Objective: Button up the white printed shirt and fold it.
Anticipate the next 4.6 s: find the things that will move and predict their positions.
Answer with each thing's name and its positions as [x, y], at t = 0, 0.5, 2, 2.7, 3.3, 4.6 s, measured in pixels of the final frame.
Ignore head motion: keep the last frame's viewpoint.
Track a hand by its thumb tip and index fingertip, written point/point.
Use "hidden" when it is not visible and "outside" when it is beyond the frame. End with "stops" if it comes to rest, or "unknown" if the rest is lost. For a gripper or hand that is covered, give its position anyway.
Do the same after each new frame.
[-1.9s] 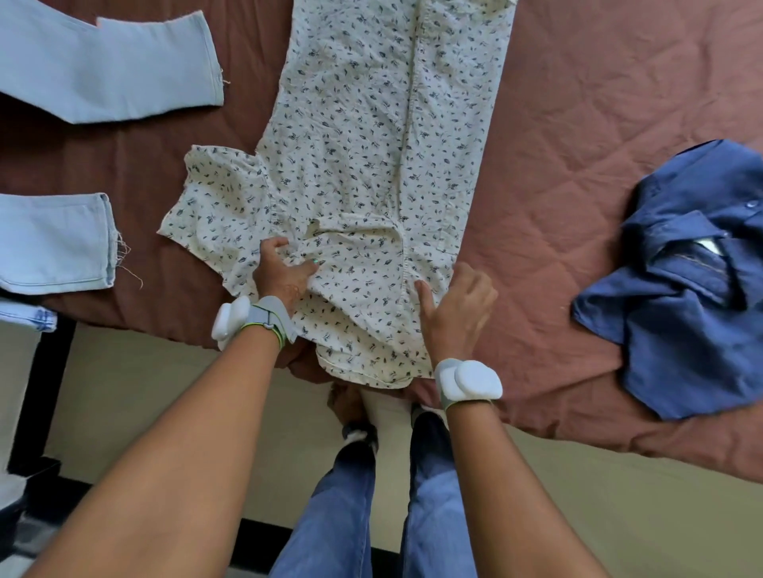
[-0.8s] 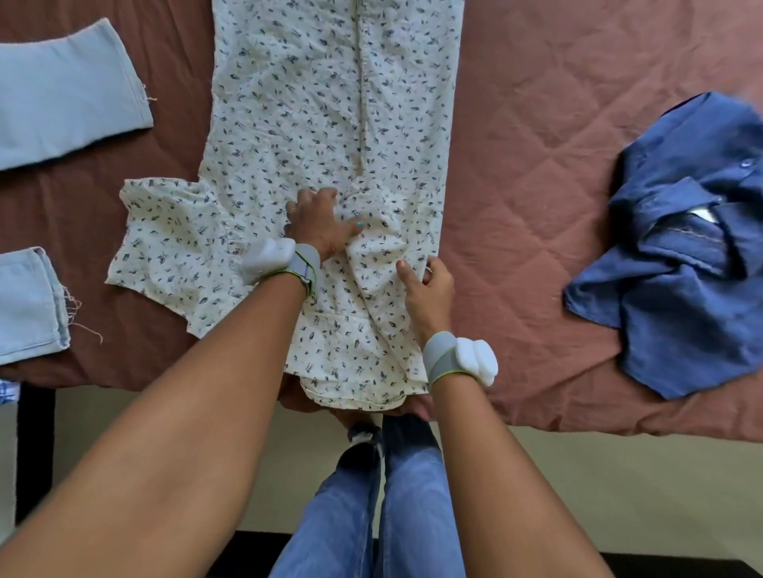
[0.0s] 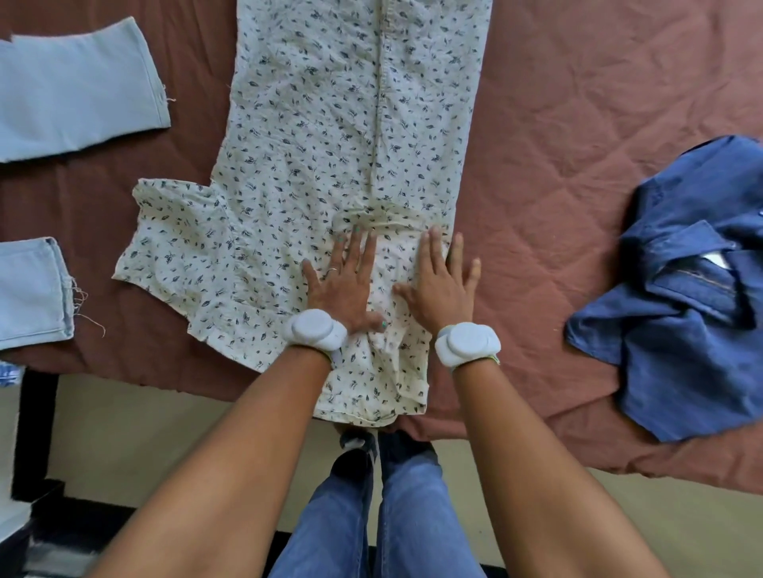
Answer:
white printed shirt: [346, 179] [343, 171] [349, 167] [392, 180] [388, 202] [391, 196]
left hand: [384, 307]/[368, 229] [288, 175]/[251, 126] [312, 205]/[322, 138] [350, 200]/[347, 195] [410, 363]/[404, 324] [350, 278]/[319, 250]
right hand: [399, 275]/[430, 230] [364, 148]/[378, 119] [333, 33]/outside [402, 164]/[401, 160] [463, 286]/[431, 291] [371, 177]/[396, 193]

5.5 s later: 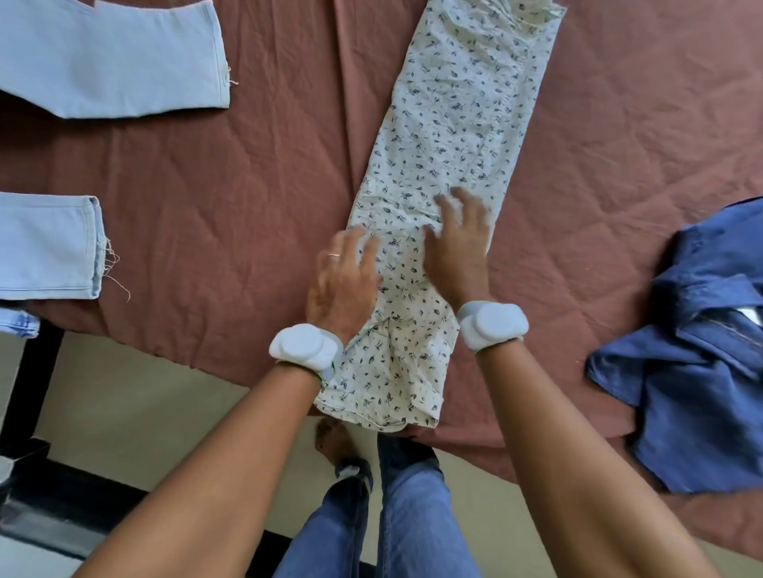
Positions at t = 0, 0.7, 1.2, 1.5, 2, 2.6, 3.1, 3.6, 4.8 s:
white printed shirt: [429, 203] [433, 201] [425, 220] [419, 249] [420, 268] [442, 194] [440, 197] [435, 196] [346, 154]
left hand: [374, 274]/[370, 239] [371, 320]/[379, 276] [319, 328]/[367, 315] [319, 368]/[319, 357] [387, 179]/[352, 215] [377, 178]/[365, 209] [370, 207]/[350, 195] [434, 256]/[424, 196] [303, 131]/[304, 105]
right hand: [428, 227]/[439, 198] [445, 327]/[442, 286] [435, 379]/[418, 340] [442, 375]/[452, 396] [503, 246]/[488, 254] [495, 181]/[489, 216] [506, 209]/[518, 205] [457, 173]/[491, 136] [407, 156]/[416, 122]

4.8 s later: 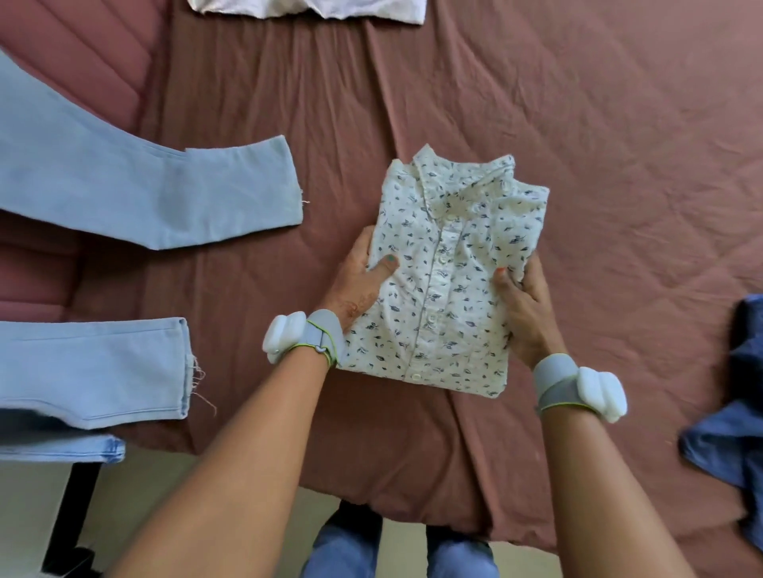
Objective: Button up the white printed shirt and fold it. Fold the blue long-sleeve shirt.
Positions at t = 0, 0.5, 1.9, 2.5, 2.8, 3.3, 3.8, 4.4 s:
white printed shirt: [444, 277] [340, 292] [467, 323] stops
blue long-sleeve shirt: [733, 435] [733, 435] outside outside hidden hidden hidden outside
left hand: [396, 254]/[392, 229] [300, 350]/[277, 320] outside outside unknown
right hand: [496, 270]/[500, 239] [388, 331]/[415, 324] outside outside unknown

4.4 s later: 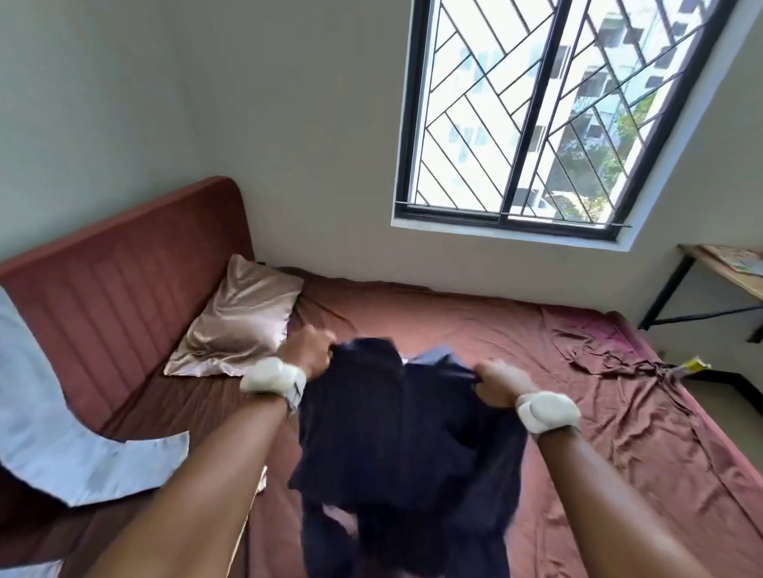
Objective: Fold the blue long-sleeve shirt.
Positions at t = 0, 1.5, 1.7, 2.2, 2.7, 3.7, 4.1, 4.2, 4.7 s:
blue long-sleeve shirt: [405, 453] [421, 314] [419, 327] [353, 528] [361, 533] [367, 529] [366, 536] [369, 537] [356, 545]
left hand: [321, 356]/[330, 354] [349, 240]/[359, 228] [337, 284]/[350, 276] [213, 565]/[208, 572] outside outside outside outside outside
right hand: [480, 385]/[479, 380] [525, 286]/[520, 271] [518, 331]/[504, 314] outside outside [454, 568]/[458, 570] [491, 554]/[489, 553] unknown

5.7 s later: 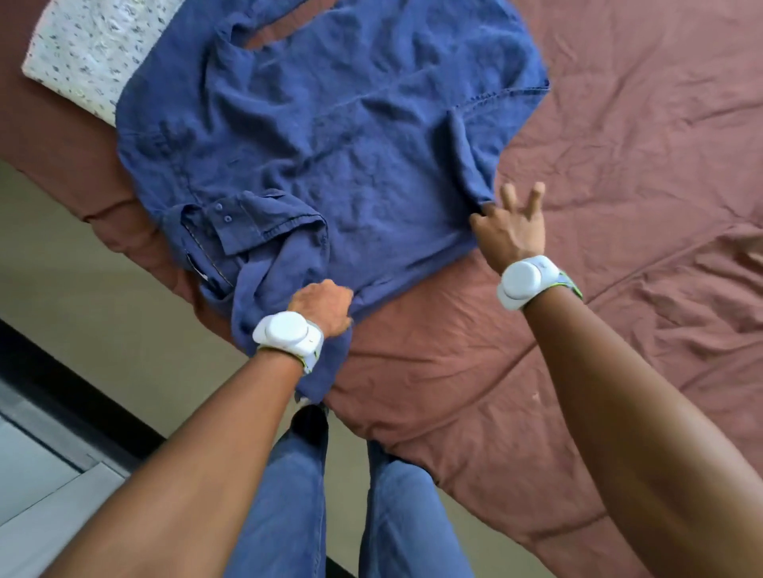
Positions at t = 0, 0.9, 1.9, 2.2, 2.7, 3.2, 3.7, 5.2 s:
blue long-sleeve shirt: [340, 149] [346, 152] [330, 113] [315, 118] [324, 124] [314, 115] [321, 116] [306, 135]
left hand: [353, 330]/[342, 305] [338, 309]/[321, 320] [208, 244]/[202, 261] [168, 201]/[180, 226] [266, 256]/[225, 220] [209, 172]/[234, 149] [148, 203]/[158, 225] [177, 288]/[177, 285]
right hand: [496, 226]/[488, 223] [512, 197]/[518, 197] [291, 259]/[317, 231] [236, 295]/[280, 241] [310, 216]/[312, 233] [287, 192]/[281, 208] [225, 203]/[225, 175] [305, 244]/[311, 221]

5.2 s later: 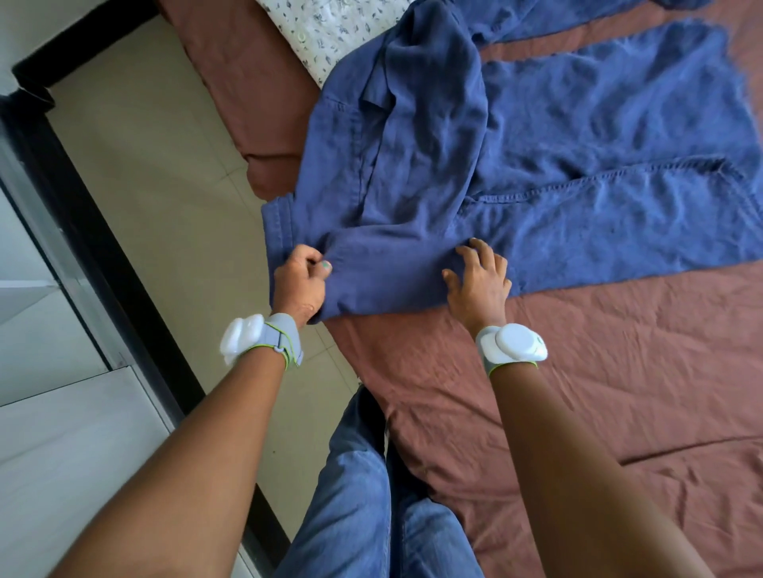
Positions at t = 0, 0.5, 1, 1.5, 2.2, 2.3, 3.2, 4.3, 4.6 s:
blue long-sleeve shirt: [507, 173] [514, 160] [502, 148] [503, 145] [508, 170] [510, 168] [519, 173] stops
left hand: [313, 264]/[312, 260] [390, 205]/[364, 187] [383, 162]/[370, 145] [357, 192]/[357, 173] [385, 199]/[407, 175] [387, 191]/[408, 169] [478, 180]/[468, 178] [428, 250]/[431, 246] [454, 265]/[479, 246]
right hand: [449, 272]/[460, 251] [447, 142]/[455, 130] [414, 80]/[424, 31] [568, 13]/[559, 18] [623, 146]/[662, 166] [634, 154]/[656, 167] [689, 197]/[697, 204] [737, 220]/[759, 218] [713, 220]/[740, 224]

